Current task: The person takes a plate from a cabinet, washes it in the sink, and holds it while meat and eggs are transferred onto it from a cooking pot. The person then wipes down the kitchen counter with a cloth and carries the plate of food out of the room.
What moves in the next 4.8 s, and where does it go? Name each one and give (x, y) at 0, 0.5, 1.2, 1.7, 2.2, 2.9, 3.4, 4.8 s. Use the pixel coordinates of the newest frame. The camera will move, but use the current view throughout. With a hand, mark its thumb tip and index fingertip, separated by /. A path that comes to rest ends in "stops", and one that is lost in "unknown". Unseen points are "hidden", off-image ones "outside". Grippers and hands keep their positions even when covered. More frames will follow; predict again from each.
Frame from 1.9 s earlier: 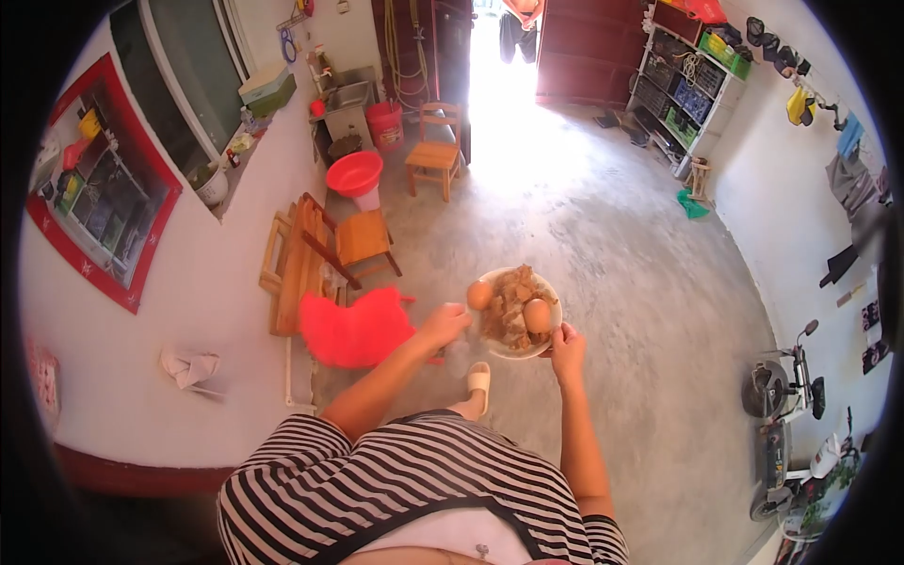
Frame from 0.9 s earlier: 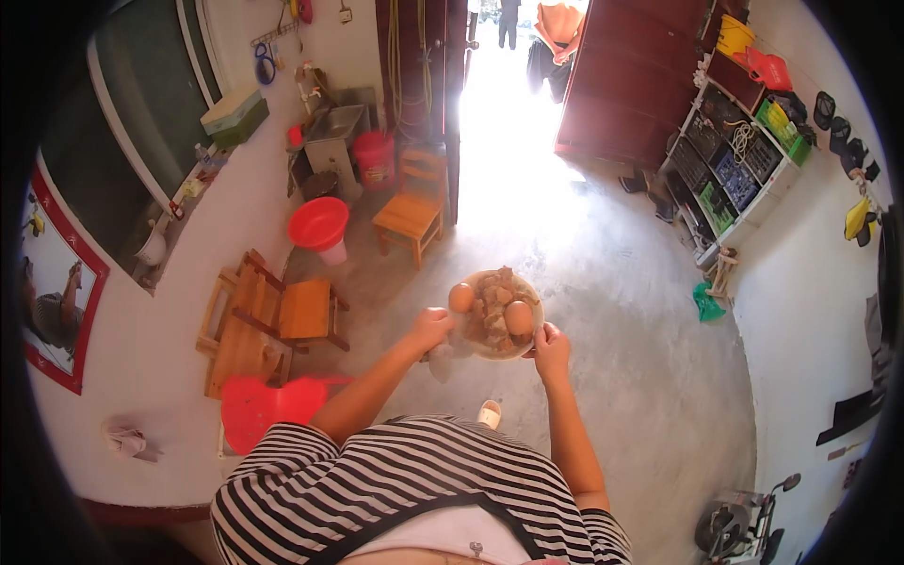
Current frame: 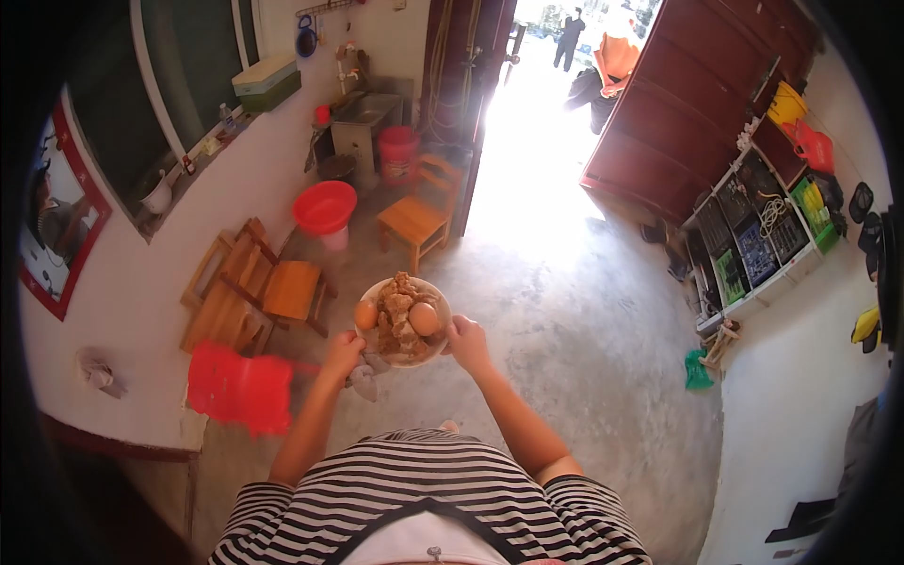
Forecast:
white plate of meat and eggs: (404, 321) (261, 377) (147, 494) (137, 535) hidden hidden (71, 433) (66, 347)
light gray cloth: (367, 377) (260, 439) (171, 529) (158, 558) hidden hidden (78, 457) (65, 367)
left hand: (364, 341)/(369, 342) (239, 409)/(246, 407) (156, 526)/(161, 522) (150, 560)/(154, 558) unknown
right hand: (451, 322)/(449, 330) (294, 362)/(295, 367) (145, 464)/(152, 469) (127, 508)/(133, 512) (123, 531)/(128, 534) (85, 465)/(88, 467) (73, 419)/(75, 421) (70, 340)/(71, 341)

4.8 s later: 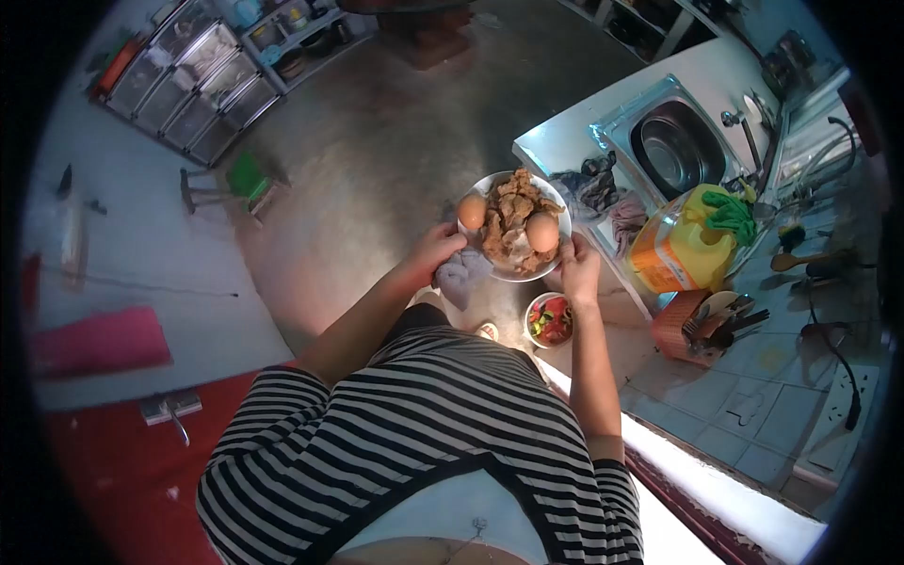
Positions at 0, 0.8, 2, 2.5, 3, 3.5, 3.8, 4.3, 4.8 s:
white plate of meat and eggs: (514, 226) (484, 73) (492, 64) (484, 66) (503, 61) (522, 74) (521, 77) (554, 106) (590, 341)
light gray cloth: (460, 275) (435, 100) (438, 83) (429, 83) (446, 79) (462, 90) (461, 88) (485, 109) (529, 292)
dark gray dishcloth: (590, 188) (585, 158) (547, 112) (605, 98) (592, 176) (569, 170) (587, 178) (605, 167) (605, 167)
left hand: (465, 239)/(476, 231) (445, 75)/(454, 74) (451, 61)/(460, 63) (442, 63)/(449, 64) (462, 59)/(470, 61) (484, 69)/(489, 72) (479, 73)/(483, 74) (511, 91)/(517, 93) (571, 296)/(581, 305)
right hand: (566, 238)/(558, 236) (579, 161)/(595, 147) (551, 118)/(560, 105) (589, 106)/(601, 96) (585, 193)/(602, 179) (565, 183)/(574, 166) (581, 185)/(592, 178) (610, 154)/(622, 155) (587, 404)/(574, 388)

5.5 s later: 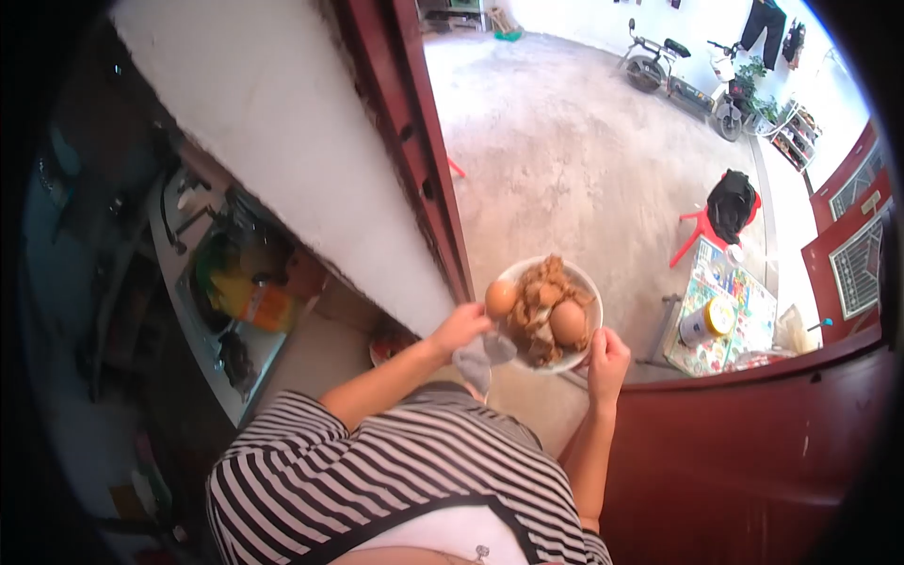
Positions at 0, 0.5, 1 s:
white plate of meat and eggs: (545, 314) (531, 296) (526, 293)
left hand: (493, 328)/(507, 316) (484, 315)/(493, 302) (480, 317)/(488, 302)
right hand: (601, 329)/(587, 339) (579, 301)/(567, 308) (575, 296)/(564, 299)

